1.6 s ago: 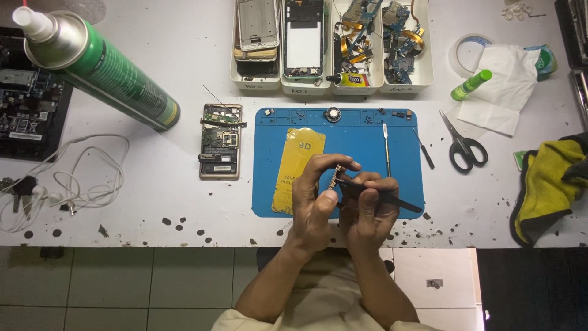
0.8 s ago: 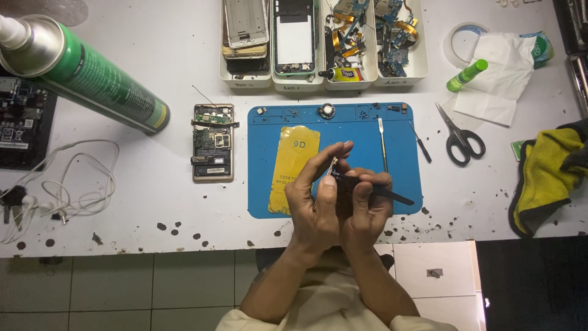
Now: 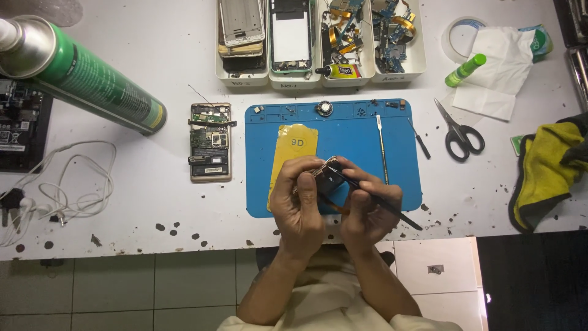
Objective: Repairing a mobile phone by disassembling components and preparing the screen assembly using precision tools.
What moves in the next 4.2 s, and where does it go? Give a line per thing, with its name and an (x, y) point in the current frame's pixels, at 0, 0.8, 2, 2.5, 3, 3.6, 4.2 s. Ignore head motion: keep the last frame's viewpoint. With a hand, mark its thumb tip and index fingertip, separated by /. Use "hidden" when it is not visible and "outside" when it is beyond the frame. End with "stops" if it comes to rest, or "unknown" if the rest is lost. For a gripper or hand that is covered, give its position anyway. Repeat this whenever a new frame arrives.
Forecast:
phone screen assembly: (328, 178) (328, 180) (326, 174) (332, 177) (335, 172) (333, 175) (336, 187)
black tweezers: (377, 200) (374, 203) (369, 204) (380, 209) (375, 191) (381, 189) (382, 170)
left hand: (302, 175)/(321, 161) (296, 172)/(316, 168) (297, 155)/(310, 156) (303, 170)/(315, 163) (314, 177)/(323, 165) (325, 187)/(329, 163) (338, 227)/(334, 167)
right hand: (362, 195)/(365, 189) (357, 195)/(357, 190) (350, 193)/(353, 189) (358, 198)/(359, 193) (368, 187)/(362, 179) (369, 186)/(365, 179) (371, 171)/(363, 169)

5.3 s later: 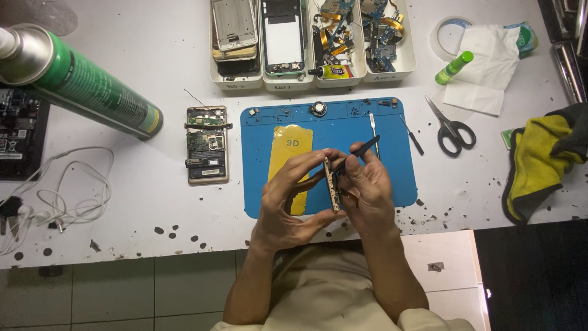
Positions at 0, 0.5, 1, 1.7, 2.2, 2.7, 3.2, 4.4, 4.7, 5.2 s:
left hand: (344, 214)/(323, 155) (343, 213)/(323, 152) (343, 214)/(312, 149) (343, 211)/(316, 152) (343, 211)/(317, 174) (341, 209)/(310, 163) (342, 210)/(315, 172) (337, 214)/(328, 184) (337, 214)/(328, 184) (340, 218)/(332, 190)

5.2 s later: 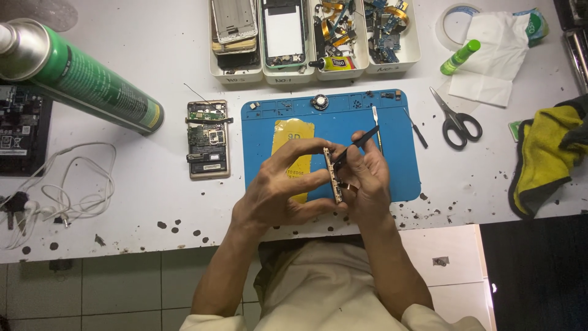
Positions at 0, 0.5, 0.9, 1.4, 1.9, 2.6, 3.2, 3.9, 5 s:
phone screen assembly: (334, 175) (345, 172) (344, 172) (287, 145) (279, 147) (264, 146) (273, 157) (258, 156) (245, 157)
black tweezers: (356, 143) (367, 144) (382, 148) (348, 138) (342, 132) stops
yellow 9D screen protector card: (292, 162) (292, 162) (292, 162) (292, 162) (292, 162) (292, 162) (302, 153) (304, 150) (303, 146)
left hand: (340, 212)/(332, 184) (353, 210)/(353, 177) (353, 207)/(351, 179) (303, 173)/(284, 154) (294, 177)/(272, 157) (284, 176)/(251, 161) (295, 174)/(268, 174) (284, 179)/(265, 183) (276, 179)/(249, 181)
right hand: (351, 148)/(354, 138) (372, 143)/(369, 137) (387, 144)/(383, 137) (338, 164)/(345, 147) (301, 193)/(309, 125) (290, 194)/(322, 124) (294, 193)/(320, 138) (310, 185)/(329, 136) (301, 175)/(330, 119)

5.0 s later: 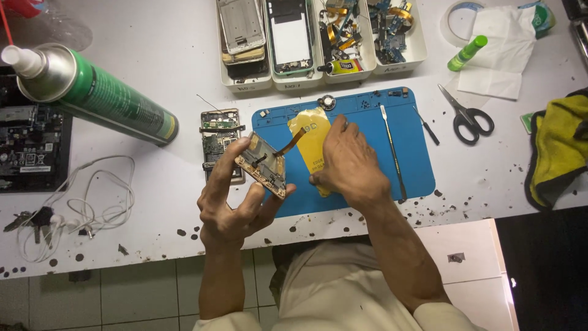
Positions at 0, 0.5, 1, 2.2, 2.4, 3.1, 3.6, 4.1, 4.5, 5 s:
phone screen assembly: (263, 165) (265, 171) (269, 175) (301, 157) (310, 158) (307, 153) (307, 152) (308, 155) (308, 163) (315, 157)
yellow 9D screen protector card: (315, 152) (309, 151) (306, 153) (393, 106) (411, 123) (408, 168) (382, 181) (389, 168) (365, 183) (402, 136)
left hand: (292, 186)/(268, 189) (293, 192)/(265, 189) (288, 196)/(251, 183) (333, 178)/(311, 161) (337, 175)/(316, 162) (337, 176)/(321, 151) (336, 171)/(321, 152) (337, 170)/(320, 154) (340, 172)/(296, 154) (348, 166)/(300, 132)
right hand: (314, 180)/(340, 124) (317, 183)/(327, 135) (320, 180)/(328, 135) (327, 165)/(342, 142) (332, 163)/(345, 156) (329, 165)/(346, 156) (323, 164)/(335, 162) (337, 166)/(330, 152) (321, 157)/(332, 154) (339, 145)/(355, 133)

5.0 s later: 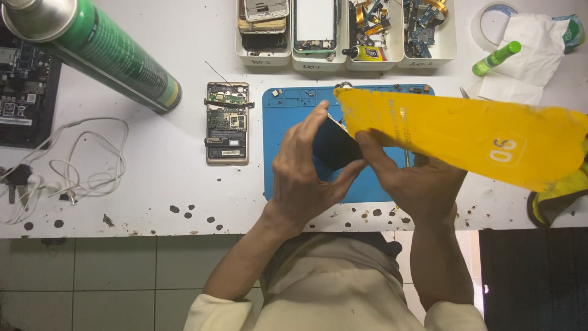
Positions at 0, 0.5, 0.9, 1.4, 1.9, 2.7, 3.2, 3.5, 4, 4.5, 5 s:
phone screen assembly: (335, 144) (348, 151) (351, 157) (354, 157) (355, 157) (352, 141) (350, 137) (349, 134) (340, 136) (350, 140) (350, 138)
yellow 9D screen protector card: (459, 134) (482, 125) (480, 141) (470, 148) (471, 122) (448, 70) (417, 75) (406, 79) (405, 89) (416, 87) (442, 103)
left hand: (367, 159)/(325, 115) (359, 158)/(340, 117) (360, 164)/(348, 125) (362, 164)/(355, 128) (366, 167)/(353, 129) (358, 161)/(352, 99) (365, 157)/(346, 96) (368, 154)/(341, 98) (357, 129)/(342, 128) (340, 121)/(347, 121) (368, 156)/(355, 107)
right hand: (361, 135)/(382, 124) (376, 137)/(392, 131) (378, 145)/(407, 128) (379, 146)/(406, 126) (378, 144)/(391, 131) (386, 112)/(390, 112) (370, 114)/(371, 122) (365, 119)/(360, 114) (357, 131)/(357, 118) (367, 133)/(370, 118) (375, 140)/(383, 121)

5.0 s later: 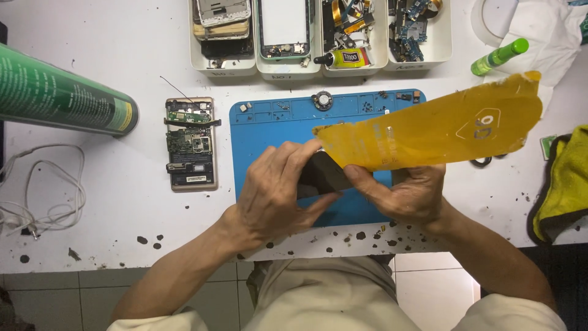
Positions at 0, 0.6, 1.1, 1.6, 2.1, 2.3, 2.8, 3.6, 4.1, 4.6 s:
phone screen assembly: (322, 175) (318, 172) (308, 166) (302, 162) (306, 165) (307, 167) (315, 171) (309, 167) (312, 173) (298, 167)
yellow 9D screen protector card: (430, 129) (429, 126) (429, 140) (431, 142) (436, 151) (434, 155) (431, 156) (438, 174) (437, 142) (402, 99)
left hand: (344, 191)/(324, 141) (334, 184)/(319, 135) (326, 180)/(309, 126) (324, 173)/(298, 119) (326, 174)/(301, 120) (329, 176)/(304, 121) (334, 182)/(311, 131) (332, 180)/(305, 119) (331, 171)/(311, 129) (307, 153)/(298, 114)
right hand: (353, 169)/(362, 148) (348, 165)/(358, 142) (346, 167)/(356, 144) (345, 170)/(355, 149) (354, 163)/(357, 143) (351, 163)/(358, 141) (355, 161)/(358, 142) (351, 168)/(365, 174) (345, 151)/(355, 147) (458, 138)/(420, 65)

